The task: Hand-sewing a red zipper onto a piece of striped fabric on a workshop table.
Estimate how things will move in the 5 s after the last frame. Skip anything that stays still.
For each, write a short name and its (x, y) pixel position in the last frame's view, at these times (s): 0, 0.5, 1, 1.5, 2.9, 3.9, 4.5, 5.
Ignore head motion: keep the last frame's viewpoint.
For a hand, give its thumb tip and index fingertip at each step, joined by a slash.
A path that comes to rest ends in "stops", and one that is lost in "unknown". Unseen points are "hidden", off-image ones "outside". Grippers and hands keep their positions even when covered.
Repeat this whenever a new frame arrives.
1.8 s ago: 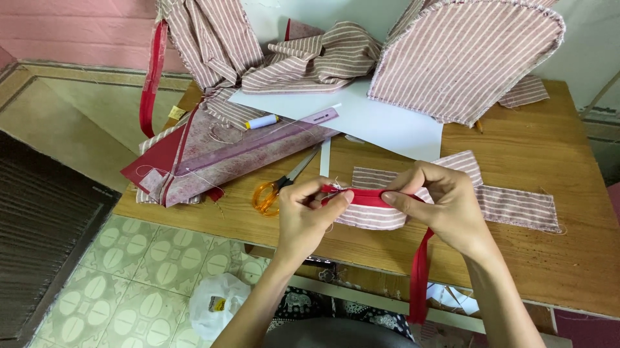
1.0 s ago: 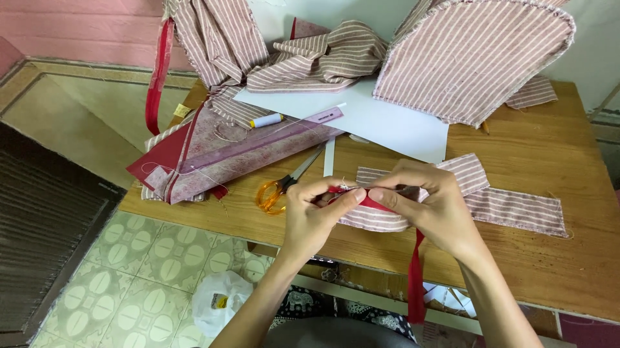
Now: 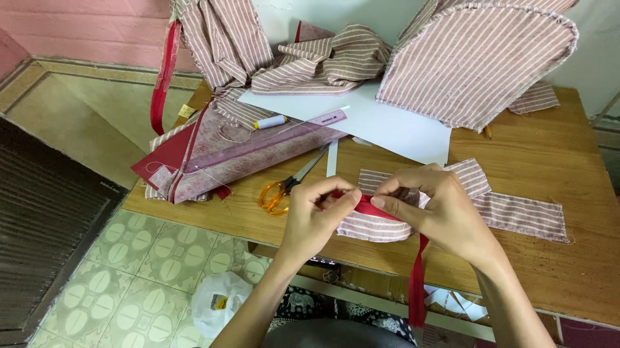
red zipper: (421, 251) (425, 250) (424, 253) (426, 255) (423, 267) (417, 260) (416, 256) (423, 255)
striped fabric strip: (399, 228) (402, 224) (404, 223) (406, 224) (475, 184) (467, 192) (461, 185) (482, 179)
sewing needle with white thread: (347, 193) (319, 187) (355, 190) (366, 191) (372, 195) (257, 126) (351, 194) (337, 186)
left hand: (361, 199)/(362, 210) (310, 183)/(319, 149) (349, 202)/(357, 188) (363, 203)/(359, 197) (366, 194)/(360, 193) (252, 127)/(259, 130) (350, 199)/(345, 191) (325, 181)/(330, 193)
right hand: (372, 204)/(371, 202) (380, 196)/(378, 192) (383, 193)/(384, 186) (386, 192)/(388, 190) (378, 209)/(377, 197) (386, 214)/(382, 199) (387, 197)/(381, 192) (400, 182)/(399, 182)

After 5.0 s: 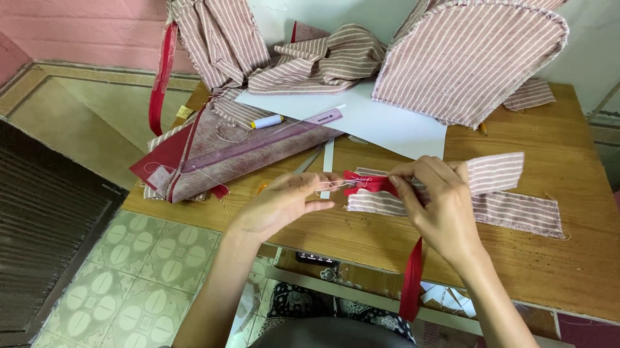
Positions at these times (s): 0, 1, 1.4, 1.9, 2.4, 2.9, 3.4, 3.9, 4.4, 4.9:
red zipper: (418, 251) (423, 241) (418, 246) (421, 257) (422, 256) (427, 255) (432, 258) (430, 256) (429, 260) (420, 262)
striped fabric strip: (475, 175) (495, 182) (505, 186) (512, 228) (504, 225) (508, 226) (503, 224) (482, 202) (478, 206) (469, 215)
sewing needle with white thread: (331, 184) (305, 179) (332, 187) (377, 202) (380, 216) (336, 181) (234, 112) (145, 95) (373, 192) (364, 194)
left hand: (320, 179)/(325, 191) (292, 172)/(305, 197) (325, 175)/(339, 187) (375, 202)/(376, 205) (378, 228)/(376, 224) (328, 187)/(333, 182) (213, 107)/(214, 103) (149, 93)/(146, 88) (377, 201)/(376, 198) (366, 203)/(370, 202)
right hand: (395, 180)/(393, 180) (418, 161)/(417, 162) (419, 176)/(415, 182) (429, 188)/(403, 203) (438, 183)/(409, 195) (427, 178)/(419, 189) (424, 178)/(418, 190) (406, 192)/(400, 197) (393, 195)/(391, 200) (380, 203)/(380, 206)

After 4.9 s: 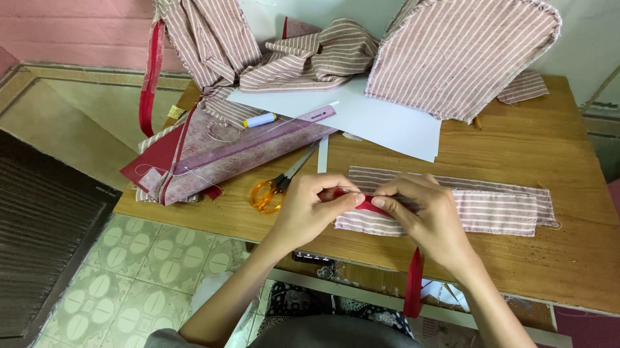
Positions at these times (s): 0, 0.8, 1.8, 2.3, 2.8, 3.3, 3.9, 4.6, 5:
red zipper: (417, 259) (417, 261) (416, 260) (413, 261) (413, 259) (436, 250) (425, 259) (422, 263) (422, 263)
striped fabric strip: (465, 210) (471, 210) (469, 212) (468, 212) (469, 222) (500, 240) (484, 242) stops
sewing needle with white thread: (358, 191) (348, 180) (357, 201) (354, 199) (371, 194) (144, 141) (321, 176) (377, 193) (378, 191)
left hand: (361, 200)/(365, 200) (335, 183)/(347, 178) (348, 200)/(361, 199) (344, 199)/(356, 199) (362, 201)/(370, 198) (146, 139)/(154, 136) (315, 182)/(331, 161) (370, 199)/(375, 194) (371, 198)/(376, 195)
right hand: (376, 201)/(375, 203) (379, 206)/(375, 203) (374, 211)/(373, 210) (374, 208)/(372, 205) (373, 201)/(372, 200) (411, 182)/(410, 179) (390, 195)/(390, 191) stops

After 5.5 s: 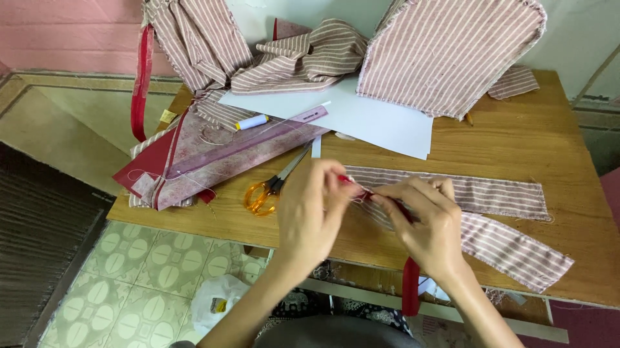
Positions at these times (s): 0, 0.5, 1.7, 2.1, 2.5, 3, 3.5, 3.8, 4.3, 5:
red zipper: (412, 267) (418, 265) (429, 259) (431, 258) (428, 255) (451, 253) (431, 257) (422, 257) (399, 221) (434, 182)
striped fabric strip: (473, 235) (485, 217) (494, 243) (489, 220) (492, 235) (502, 170) (444, 169) (437, 170) (392, 174) (405, 162)
sewing needle with white thread: (353, 184) (331, 149) (376, 189) (357, 184) (351, 213) (186, 130) (286, 152) (368, 193) (324, 161) (309, 181)
left hand: (356, 180)/(345, 171) (338, 156)/(348, 160) (365, 191)/(368, 189) (355, 184)/(355, 183) (350, 215)/(353, 217) (178, 129)/(191, 112) (283, 143)/(297, 135) (370, 202)/(369, 199) (332, 168)/(332, 162) (312, 187)/(312, 181)
right hand: (378, 197)/(377, 196) (392, 187)/(380, 195) (386, 191)/(384, 195) (390, 192)/(389, 193) (391, 185)/(388, 187) (413, 187)/(410, 185) (376, 207)/(375, 202) (371, 200)/(378, 188) (476, 288)/(446, 301) (338, 198)/(340, 183)

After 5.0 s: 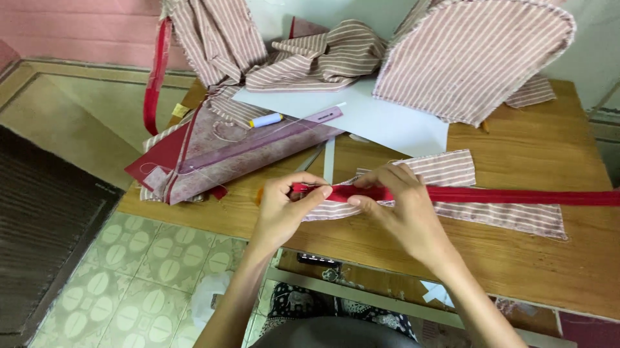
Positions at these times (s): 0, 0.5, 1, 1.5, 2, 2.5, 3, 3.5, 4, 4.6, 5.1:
red zipper: (455, 194) (449, 197) (440, 194) (429, 193) (429, 194) (431, 195) (439, 194) stops
striped fabric strip: (426, 173) (420, 173) (412, 173) (412, 173) (415, 176) (414, 176) (417, 174) (415, 175) (417, 175) stops
sewing needle with white thread: (327, 187) (329, 192) (328, 189) (303, 187) (322, 206) (324, 207) (337, 209) (339, 203) (222, 169) (228, 183) (334, 192)
left hand: (330, 193)/(330, 186) (330, 197)/(333, 195) (330, 195)/(332, 194) (297, 189)/(307, 178) (315, 207)/(323, 205) (317, 210)/(327, 208) (331, 213)/(339, 212) (330, 202)/(339, 199) (221, 176)/(234, 173) (229, 186)/(232, 166) (329, 201)/(334, 196)
right hand: (355, 205)/(357, 190) (351, 199)/(364, 195) (340, 198)/(338, 193) (341, 203)/(336, 197) (343, 208)/(342, 208) (350, 210)/(344, 207) (355, 214)/(349, 209) (349, 212)/(346, 210) (350, 197)/(351, 197) (351, 185)/(348, 186) (349, 184)/(348, 186)

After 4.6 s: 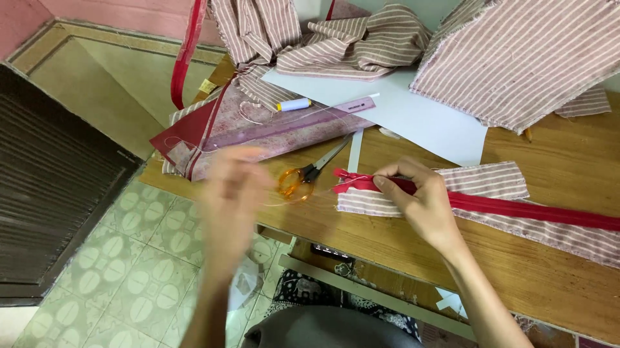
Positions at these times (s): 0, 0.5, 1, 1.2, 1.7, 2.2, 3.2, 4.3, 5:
striped fabric strip: (453, 182) (456, 179) (460, 177) (460, 176) (465, 180) (457, 167) (454, 174) (461, 174) (459, 174)
sewing needle with white thread: (254, 166) (359, 186) (360, 186) (361, 185) (361, 188) (364, 184) (120, 87) (296, 181) (115, 159)
left hand: (254, 169)/(259, 148) (353, 194)/(359, 190) (352, 191)/(359, 189) (352, 191)/(360, 189) (354, 192)/(360, 193) (363, 183)/(360, 190) (115, 82)/(129, 89) (299, 179)/(304, 188) (108, 155)/(114, 160)
right hand: (377, 181)/(374, 181) (376, 180)/(375, 181) (374, 183)/(377, 183) (375, 182)/(377, 184) (369, 190)/(372, 190) (382, 192)/(377, 196) (376, 209)/(370, 197) (378, 212)/(376, 210) (378, 209)/(375, 204)

